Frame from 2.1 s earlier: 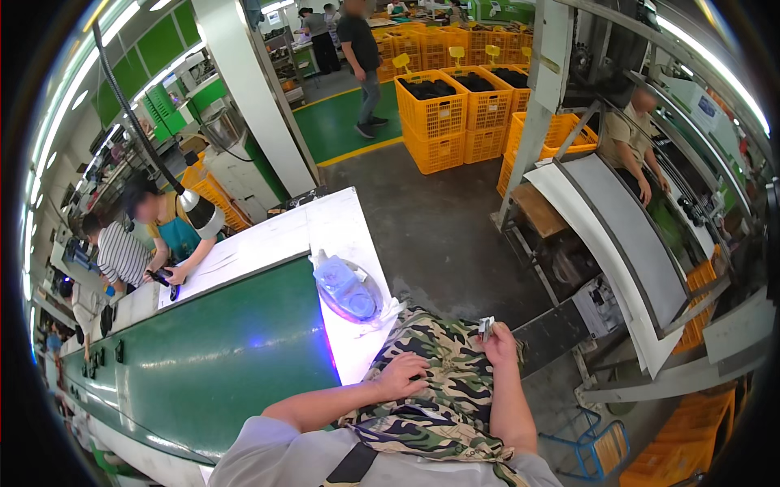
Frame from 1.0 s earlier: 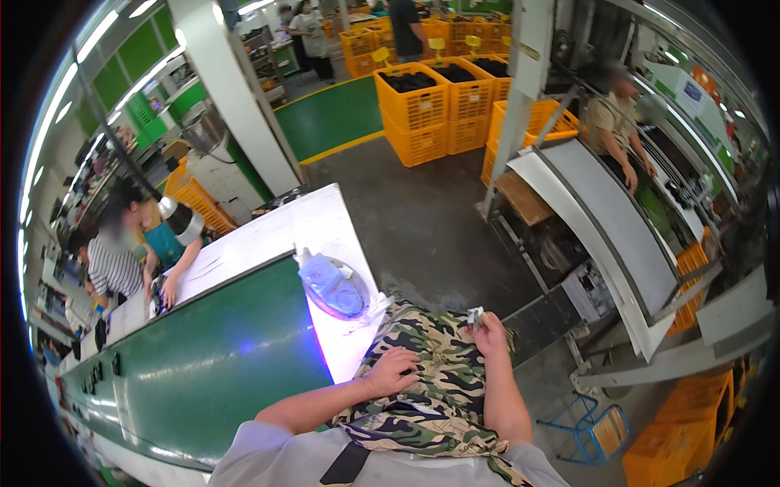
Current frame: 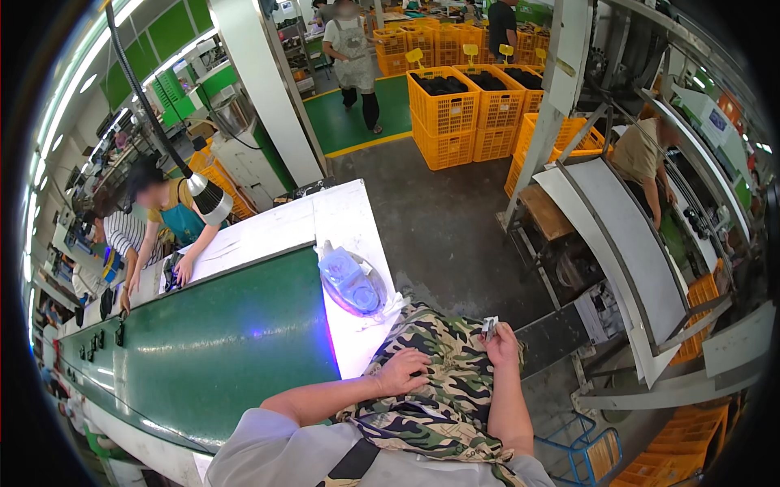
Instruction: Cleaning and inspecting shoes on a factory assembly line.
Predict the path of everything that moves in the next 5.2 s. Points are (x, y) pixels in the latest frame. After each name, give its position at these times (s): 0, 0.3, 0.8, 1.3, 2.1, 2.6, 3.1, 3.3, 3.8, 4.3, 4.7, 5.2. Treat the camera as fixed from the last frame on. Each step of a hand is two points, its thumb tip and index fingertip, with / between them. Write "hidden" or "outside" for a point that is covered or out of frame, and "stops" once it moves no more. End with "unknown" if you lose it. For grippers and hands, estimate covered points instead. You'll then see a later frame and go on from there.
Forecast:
small cloth-wrapped cleaning tool: (490, 325) (489, 325) (490, 327) (457, 330) (416, 326) (430, 323) (479, 321) (490, 326) (487, 336) (484, 329) (481, 324) (490, 332)
left hand: (426, 381)/(425, 373) (426, 381)/(425, 372) (426, 379)/(426, 370) (427, 381)/(426, 370) (422, 381)/(422, 370) (425, 379)/(425, 366) (425, 377)/(425, 369) (425, 374)/(424, 367) (420, 378)/(419, 372) (418, 371)/(418, 365) (374, 379)/(375, 366) (401, 400)/(411, 377)
right hand: (500, 325)/(498, 325) (499, 326)/(498, 324) (500, 326)/(498, 326) (470, 328)/(467, 328) (425, 326)/(428, 326) (443, 322)/(444, 322) (489, 321)/(486, 322) (500, 325)/(498, 327) (497, 336)/(497, 336) (492, 329)/(492, 330) (491, 328)/(492, 327) (500, 330)/(499, 330)

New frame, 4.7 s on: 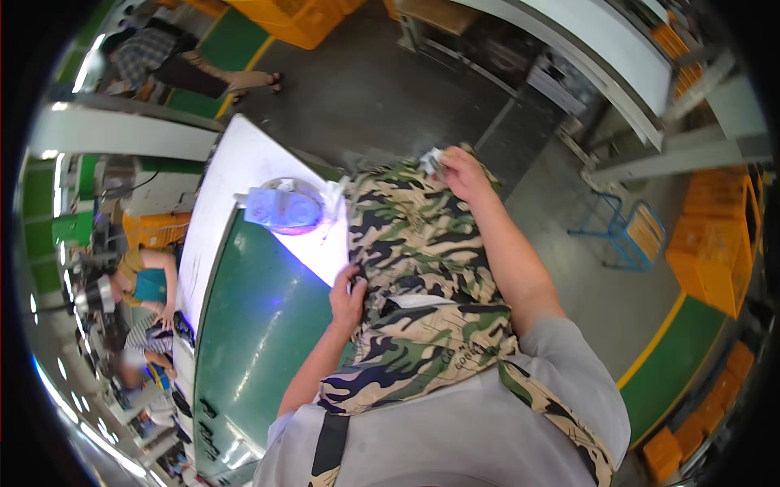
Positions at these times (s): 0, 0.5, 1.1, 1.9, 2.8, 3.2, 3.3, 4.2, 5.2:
small cloth-wrapped cleaning tool: (433, 159) (447, 162) stops
left hand: (365, 282)/(358, 269) (401, 288)/(393, 260) (410, 274)/(408, 249) stops
right hand: (446, 157)/(446, 156) (457, 155)/(456, 155) stops

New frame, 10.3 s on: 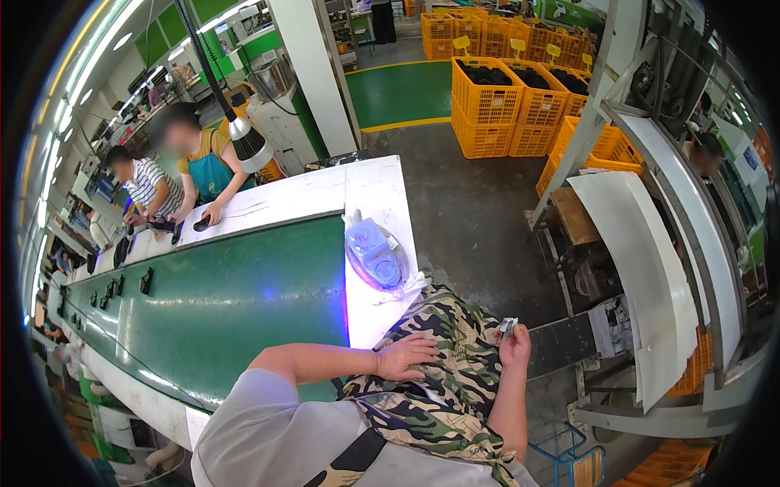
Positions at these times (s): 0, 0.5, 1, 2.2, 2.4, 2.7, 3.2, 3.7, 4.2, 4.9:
small cloth-wrapped cleaning tool: (508, 326) (508, 326) (508, 326) (508, 326) (508, 326) (508, 327) (508, 325) (505, 321) (445, 268) (409, 262)
right hand: (518, 326)/(516, 326) (519, 326)/(516, 326) (518, 326)/(516, 325) (518, 326)/(516, 327) (518, 326)/(516, 326) (518, 326)/(515, 327) (520, 325)/(517, 325) (520, 321)/(518, 320) (459, 272)/(461, 271) (413, 263)/(418, 265)

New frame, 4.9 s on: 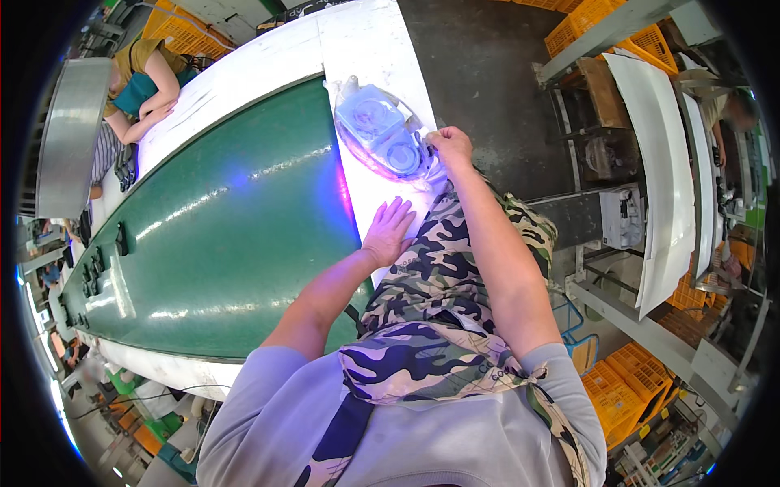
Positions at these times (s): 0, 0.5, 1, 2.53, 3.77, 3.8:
left hand: (411, 241)/(414, 212) (411, 241)/(414, 212) (411, 240)/(413, 211) (369, 170)/(362, 169) (348, 153)/(347, 159) (348, 153)/(347, 158)
right hand: (429, 136)/(435, 138) (434, 133)/(446, 134) (478, 142)/(489, 144) (531, 242)/(539, 230) stops

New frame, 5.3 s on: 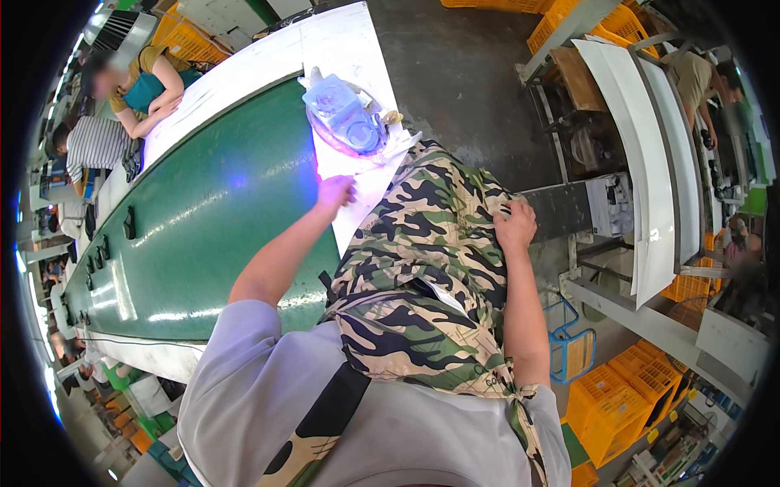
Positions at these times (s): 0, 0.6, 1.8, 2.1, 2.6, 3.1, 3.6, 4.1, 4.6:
left hand: (354, 178)/(354, 184) (365, 197)/(364, 198) (366, 183)/(368, 189) stops
right hand: (501, 214)/(510, 204) (493, 213)/(504, 202) (492, 223)/(528, 213) (486, 228)/(525, 212) (491, 214)/(521, 199) stops

